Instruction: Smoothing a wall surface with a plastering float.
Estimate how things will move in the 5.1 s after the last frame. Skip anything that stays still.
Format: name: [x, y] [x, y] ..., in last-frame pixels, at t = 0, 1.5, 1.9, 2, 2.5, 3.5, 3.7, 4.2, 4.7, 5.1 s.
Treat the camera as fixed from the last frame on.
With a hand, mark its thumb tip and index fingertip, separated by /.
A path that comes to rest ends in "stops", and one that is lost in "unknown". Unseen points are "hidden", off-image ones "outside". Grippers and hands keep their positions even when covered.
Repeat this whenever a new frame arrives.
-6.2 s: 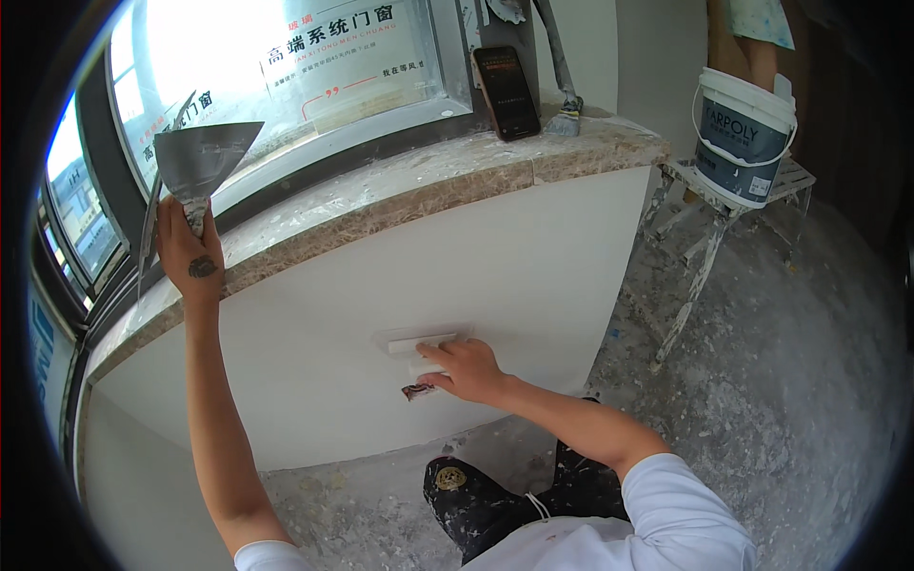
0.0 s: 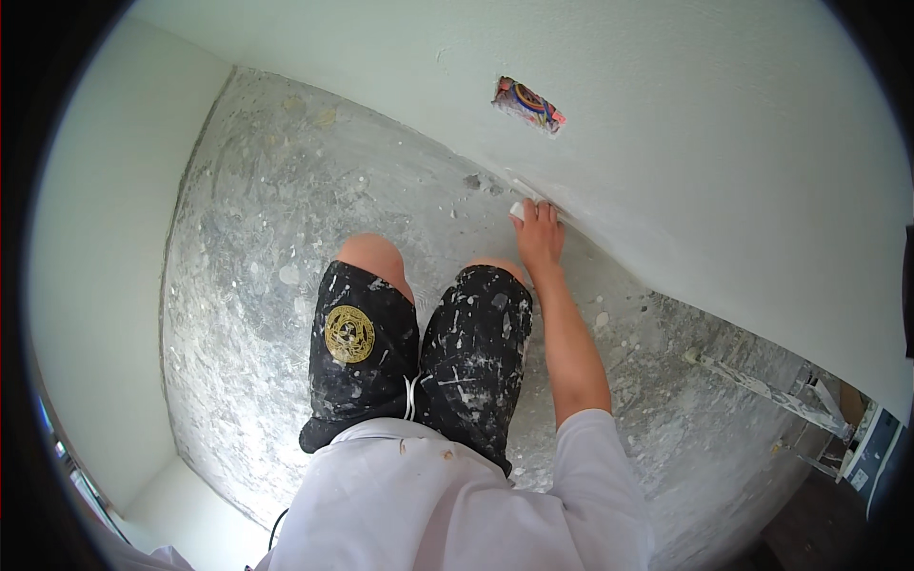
clear plastic float with white handle: [527, 197] [508, 150] [650, 420] [630, 418] [582, 382] [585, 376] [585, 376] [588, 383] [592, 383] [593, 389]
right hand: [517, 217]/[533, 201] [475, 204]/[530, 182] [617, 417]/[642, 419] [606, 421]/[626, 422] [544, 375]/[573, 381] [541, 364]/[574, 370] [540, 364]/[578, 373] [548, 378]/[578, 380] [550, 377]/[579, 376] [555, 382]/[584, 382]

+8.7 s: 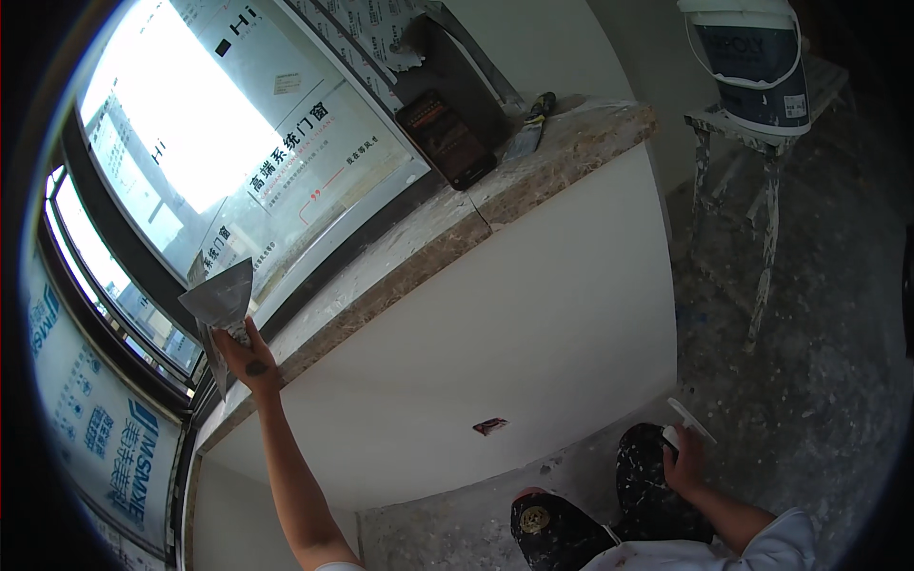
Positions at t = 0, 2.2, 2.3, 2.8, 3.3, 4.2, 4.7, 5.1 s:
clear plastic float with white handle: [687, 424] [683, 439] [680, 433] [445, 363] [297, 405] [488, 351] [350, 395] [277, 413]
putty knife and steel trowel bunch: [223, 305] [193, 309] [212, 301] [159, 440] outside [341, 569] [359, 533] [357, 524]
left hand: [246, 319]/[226, 315] [211, 332]/[192, 316] [248, 312]/[238, 307] [191, 447]/[177, 447] outside outside [366, 544]/[365, 538] [361, 541]/[362, 534]
right hand: [667, 452]/[679, 426] [668, 464]/[675, 443] [664, 463]/[672, 441] [471, 389]/[459, 364] [309, 425]/[311, 407] [490, 377]/[503, 351] unknown

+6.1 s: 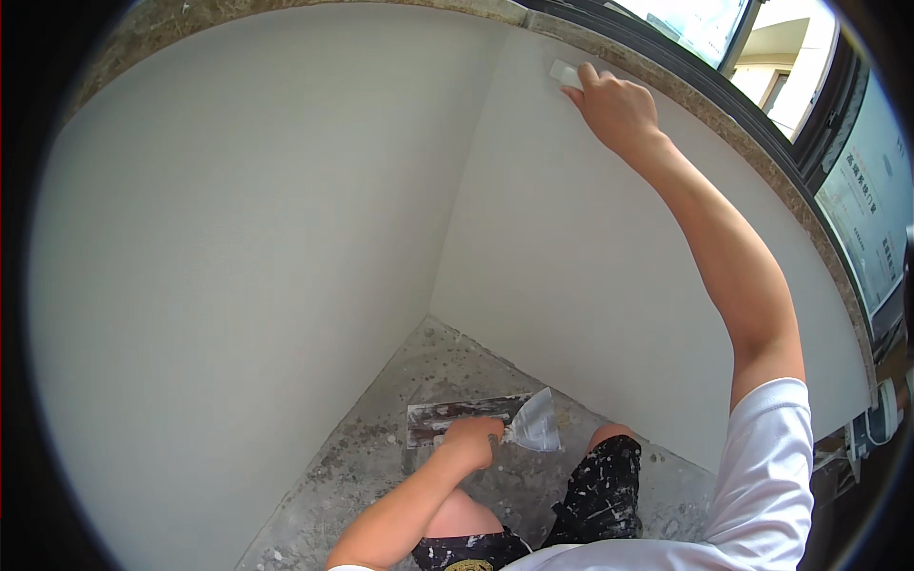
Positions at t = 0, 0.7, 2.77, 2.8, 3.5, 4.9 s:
clear plastic float with white handle: [570, 76] [535, 156] [534, 363] [546, 366] [555, 375] [680, 417]
putty knife and steel trowel bunch: [507, 424] [492, 434] [492, 443] [494, 443] [502, 441] [511, 417]
left hand: [482, 447]/[486, 440] [477, 459]/[483, 453] [473, 462]/[477, 460] [473, 462]/[476, 460] [480, 457]/[483, 445] [498, 440]/[500, 416]
right hand: [559, 97]/[584, 89] [550, 164]/[544, 151] [521, 376]/[528, 359] [534, 382]/[541, 367] [544, 392]/[553, 380] [671, 436]/[683, 423]

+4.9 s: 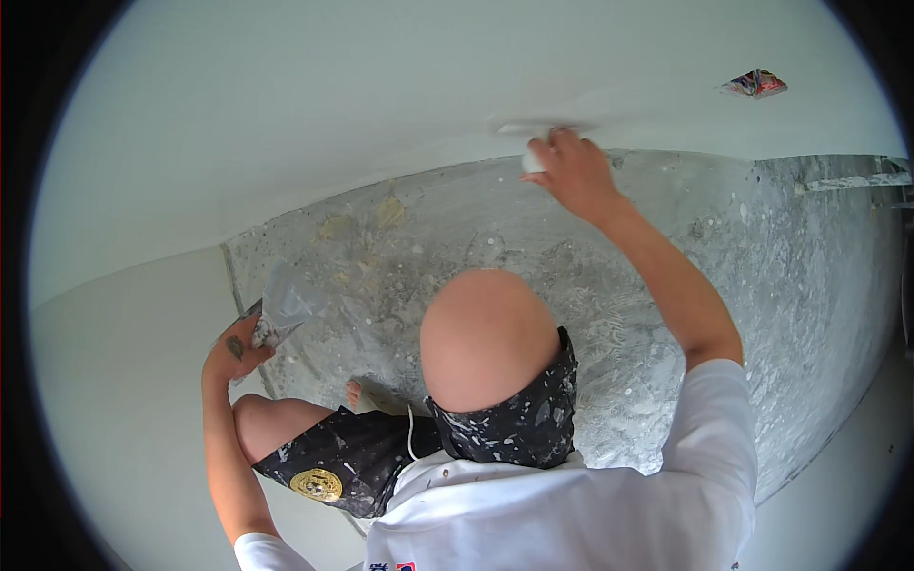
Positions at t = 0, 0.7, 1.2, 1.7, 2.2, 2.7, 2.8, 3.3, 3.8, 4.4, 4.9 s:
clear plastic float with white handle: [540, 137] [506, 152] [398, 86] hidden hidden hidden hidden hidden hidden [557, 18] [488, 144]
putty knife and steel trowel bunch: [280, 314] [275, 318] [298, 293] [294, 290] [296, 289] [296, 287] [296, 289] [295, 291] [289, 302] [269, 315] [249, 326]
left hand: [271, 355]/[271, 321] [268, 360]/[267, 327] [279, 332]/[284, 303] [282, 331]/[289, 304] [281, 329]/[287, 306] [286, 326]/[288, 309] [285, 331]/[287, 312] [286, 332]/[292, 312] [282, 335]/[289, 316] [261, 355]/[266, 334] [241, 367]/[243, 348]
right hand: [545, 176]/[552, 145] [503, 184]/[515, 152] [417, 150]/[459, 84] unknown

